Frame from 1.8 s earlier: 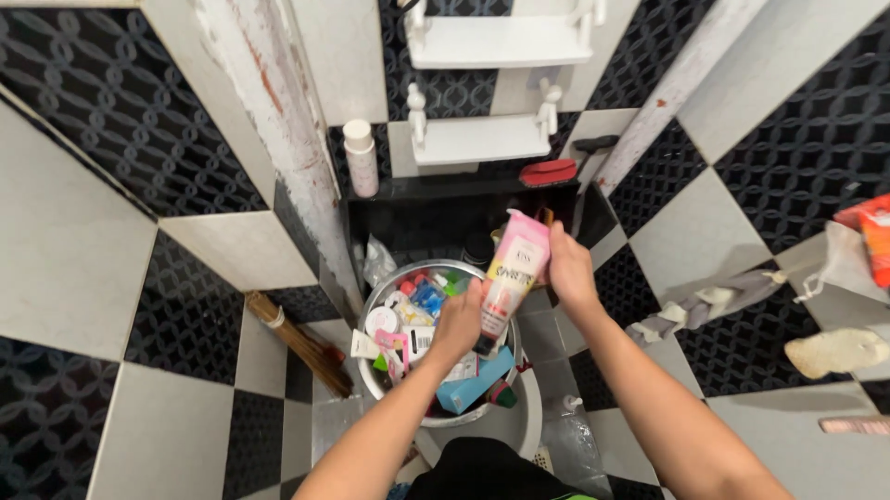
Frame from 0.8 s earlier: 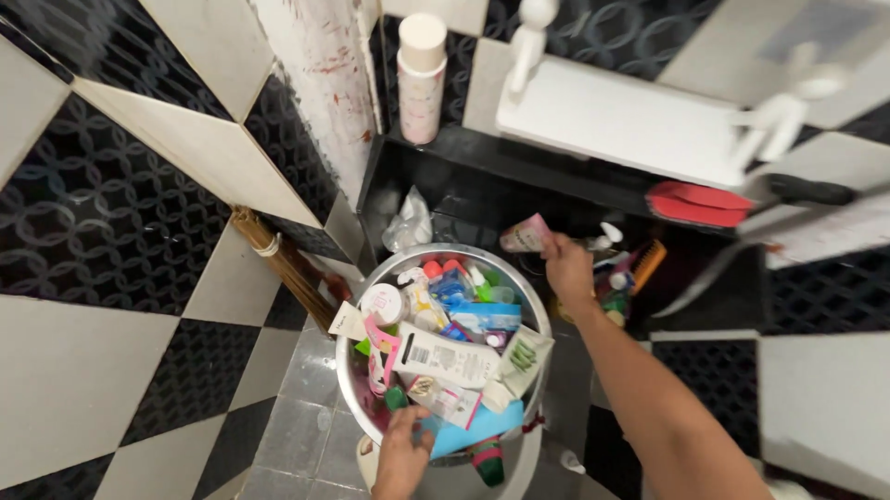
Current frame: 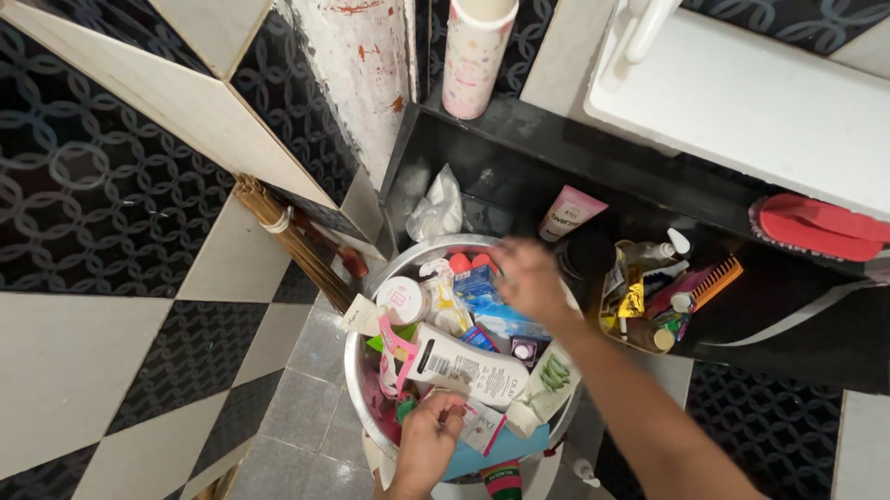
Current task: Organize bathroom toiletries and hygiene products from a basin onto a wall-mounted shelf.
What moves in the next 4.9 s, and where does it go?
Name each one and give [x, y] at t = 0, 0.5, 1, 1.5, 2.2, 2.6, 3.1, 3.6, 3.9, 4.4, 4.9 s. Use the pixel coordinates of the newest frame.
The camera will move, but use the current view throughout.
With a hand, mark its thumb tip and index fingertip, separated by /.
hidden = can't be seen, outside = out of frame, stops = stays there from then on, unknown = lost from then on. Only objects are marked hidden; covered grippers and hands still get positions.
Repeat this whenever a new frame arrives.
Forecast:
small blue box: [477, 289] [483, 292] [483, 313] [507, 325] outside outside hidden outside [781, 87] [710, 75] [727, 32]
left hand: [456, 414]/[460, 401] [454, 390]/[460, 375] [465, 333]/[438, 304] [495, 331]/[481, 314] unknown
right hand: [507, 278]/[502, 250] [493, 311]/[494, 289] [499, 307]/[499, 289] [539, 389]/[540, 305] outside unknown

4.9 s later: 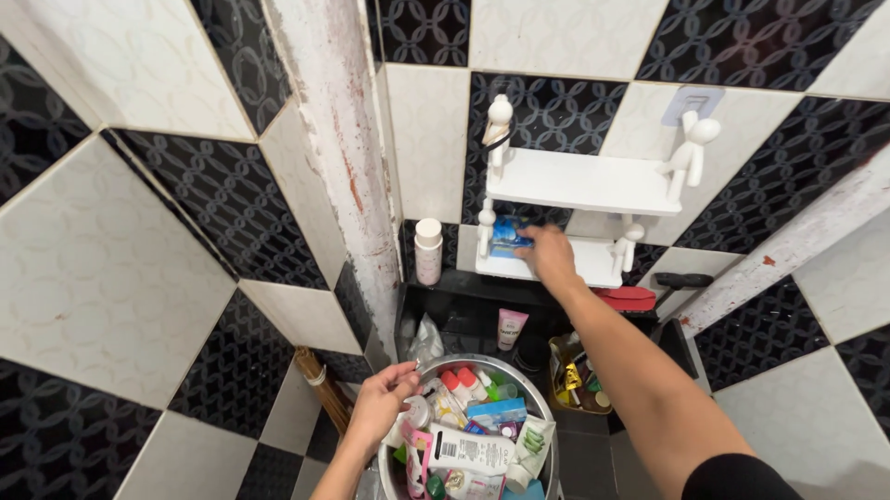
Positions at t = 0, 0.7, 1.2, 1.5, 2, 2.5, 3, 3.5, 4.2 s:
long light blue toothpaste box: [496, 411] [496, 411] [496, 411] [496, 411] [493, 418] [501, 399] [543, 385] [552, 365] [597, 294]
left hand: [414, 375]/[416, 365] [466, 429]/[470, 416] [467, 472]/[465, 458] [469, 467]/[466, 455] [472, 471]/[470, 454] [483, 460]/[484, 435] [498, 436]/[495, 414] [507, 371]/[501, 349] [505, 350]/[500, 327]
right hand: [515, 254]/[521, 232] [547, 355]/[548, 352] [533, 440]/[530, 421] [515, 422]/[512, 404] [521, 414]/[519, 409] [517, 415]/[517, 394] [581, 384]/[576, 380] [599, 358]/[588, 348] [628, 302]/[639, 274]

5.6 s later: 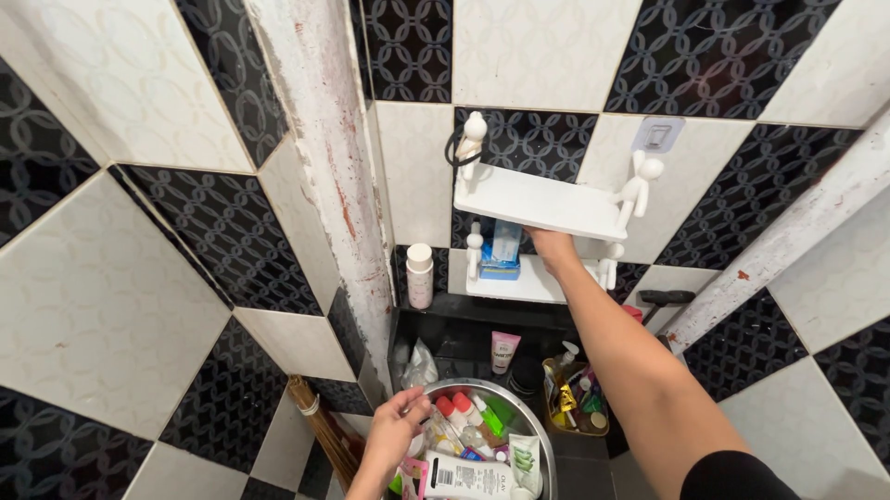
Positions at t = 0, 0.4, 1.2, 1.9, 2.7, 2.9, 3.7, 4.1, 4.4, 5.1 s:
long light blue toothpaste box: [506, 242] [510, 251] [626, 292] [716, 259] [645, 318] [594, 333] [555, 295] [547, 299] [580, 296] [580, 290]
white shelf with figurines and black hair tie: [540, 203] [556, 213] [570, 214] [573, 219] [561, 216] stops
left hand: [425, 400]/[423, 388] [502, 210]/[454, 187] [492, 208]/[490, 195] [494, 214]/[490, 200] [476, 234]/[456, 225] [553, 349]/[534, 324] [506, 333]/[501, 315] [496, 333]/[497, 303] [496, 342]/[491, 310] [479, 386]/[478, 363]
right hand: [521, 217]/[521, 205] [524, 226]/[530, 210] [657, 264]/[673, 247] [680, 174]/[690, 143] [687, 249]/[693, 260] [666, 288]/[638, 298] [582, 304]/[593, 315] [561, 321]/[562, 329] [592, 317]/[586, 323] [627, 334]/[611, 342]

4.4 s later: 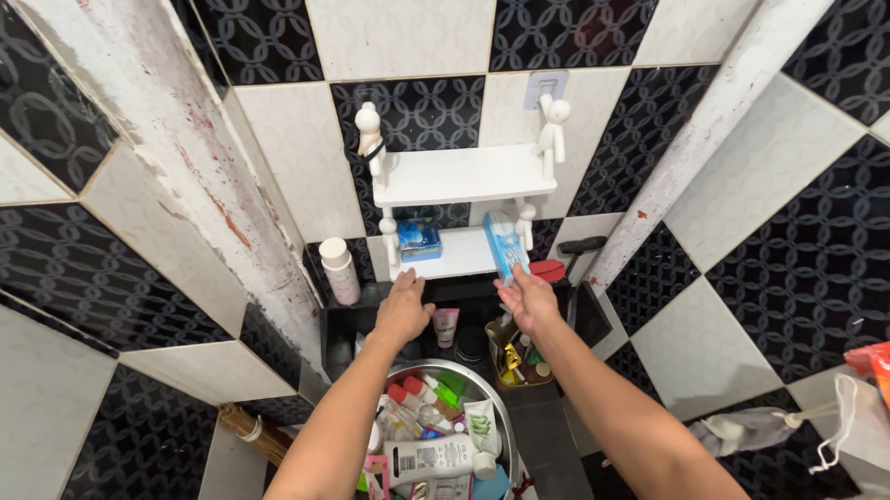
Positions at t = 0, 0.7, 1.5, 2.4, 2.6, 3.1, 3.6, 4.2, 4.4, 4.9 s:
white and green aloe tube: [481, 433] [481, 433] [481, 433] [481, 433] [479, 412] [481, 409] [471, 467] [454, 331] [471, 166] [485, 122]
left hand: [430, 308]/[420, 279] [421, 354]/[417, 332] [397, 475]/[397, 448] outside outside outside [451, 448]/[449, 445] [429, 320]/[423, 292] [408, 308]/[410, 292] [363, 367]/[368, 358]
right hand: [517, 264]/[514, 272] [550, 274]/[539, 284] [539, 253]/[528, 264] [500, 443]/[505, 447] [489, 439]/[505, 425] [488, 432]/[493, 432] [484, 464]/[477, 454] [472, 335]/[469, 315] [475, 206]/[484, 194] [482, 167]/[496, 161]

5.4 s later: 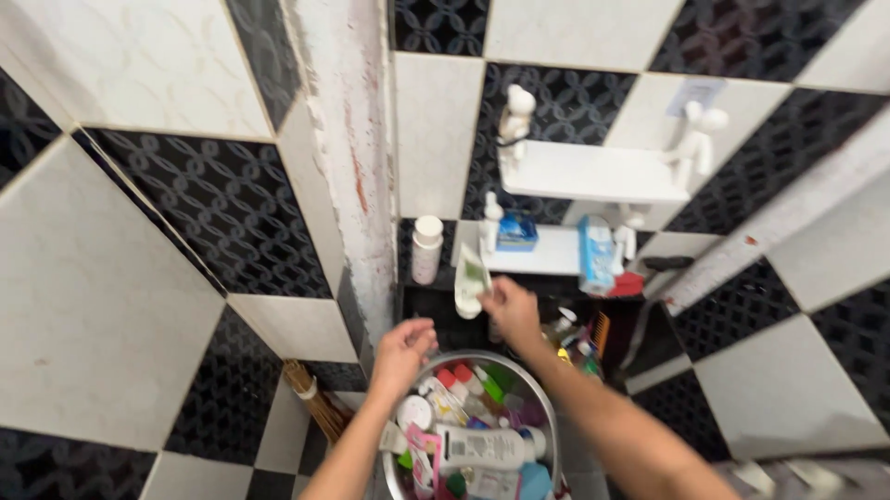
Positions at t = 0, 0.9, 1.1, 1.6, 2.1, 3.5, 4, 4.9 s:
white and green aloe tube: [471, 281] [462, 244] [454, 251] stops
white Olay bottle: [488, 447] [488, 447] [488, 447] [488, 447] [491, 439] [570, 424] [601, 431] [564, 416]
left hand: [431, 332]/[432, 324] [401, 389]/[400, 383] [406, 385]/[406, 378] [470, 425]/[467, 414] [501, 444]/[506, 421] [586, 412]/[542, 347] [597, 369]/[575, 321] [551, 411]/[523, 372]
right hand: [480, 296]/[490, 292] [461, 267]/[473, 251] [464, 272]/[480, 249] [521, 382]/[522, 369] [561, 454]/[563, 441] [552, 472]/[548, 388] [556, 457]/[583, 381] [544, 476]/[564, 394]

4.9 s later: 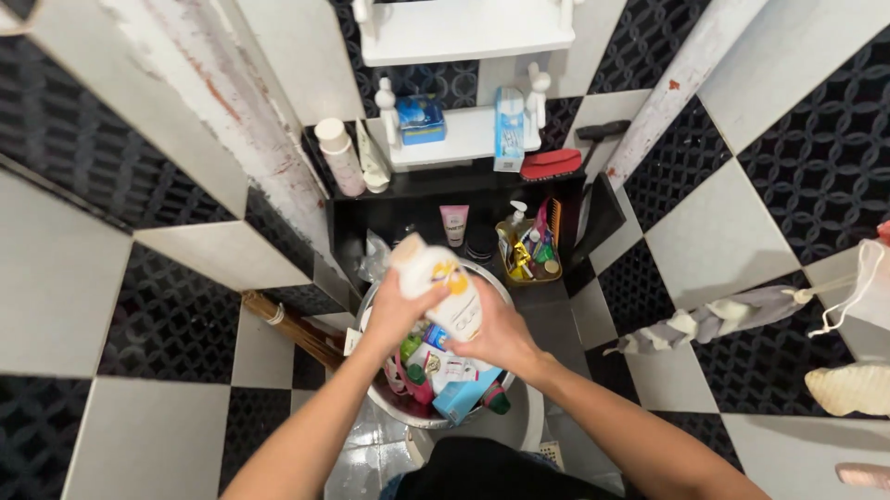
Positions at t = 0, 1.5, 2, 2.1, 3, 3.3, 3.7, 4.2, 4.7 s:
white Olay bottle: [444, 289] [421, 220] [412, 224] stops
small white bottle with red cap: [411, 285] [411, 285] [411, 285] [410, 288] [408, 283] [413, 258] [433, 229] [423, 230] [395, 229]
small white bottle with red cap: [424, 278] [424, 278] [424, 278] [424, 278] [433, 278] [456, 261] [493, 219] [493, 211] [496, 195]
left hand: [445, 290]/[424, 260] [425, 237]/[414, 213] [403, 265]/[396, 262] [406, 287]/[397, 282] [413, 284]/[402, 277] [408, 262]/[399, 246] [417, 202]/[420, 184] [396, 197]/[402, 188] [363, 199]/[373, 192]
right hand: [447, 349]/[465, 274] [434, 232]/[432, 214] [450, 260]/[449, 252] [446, 282]/[447, 272] [429, 286]/[435, 262] [456, 260]/[462, 238] [498, 210]/[503, 185] [490, 198]/[491, 167] [492, 180]/[500, 172]

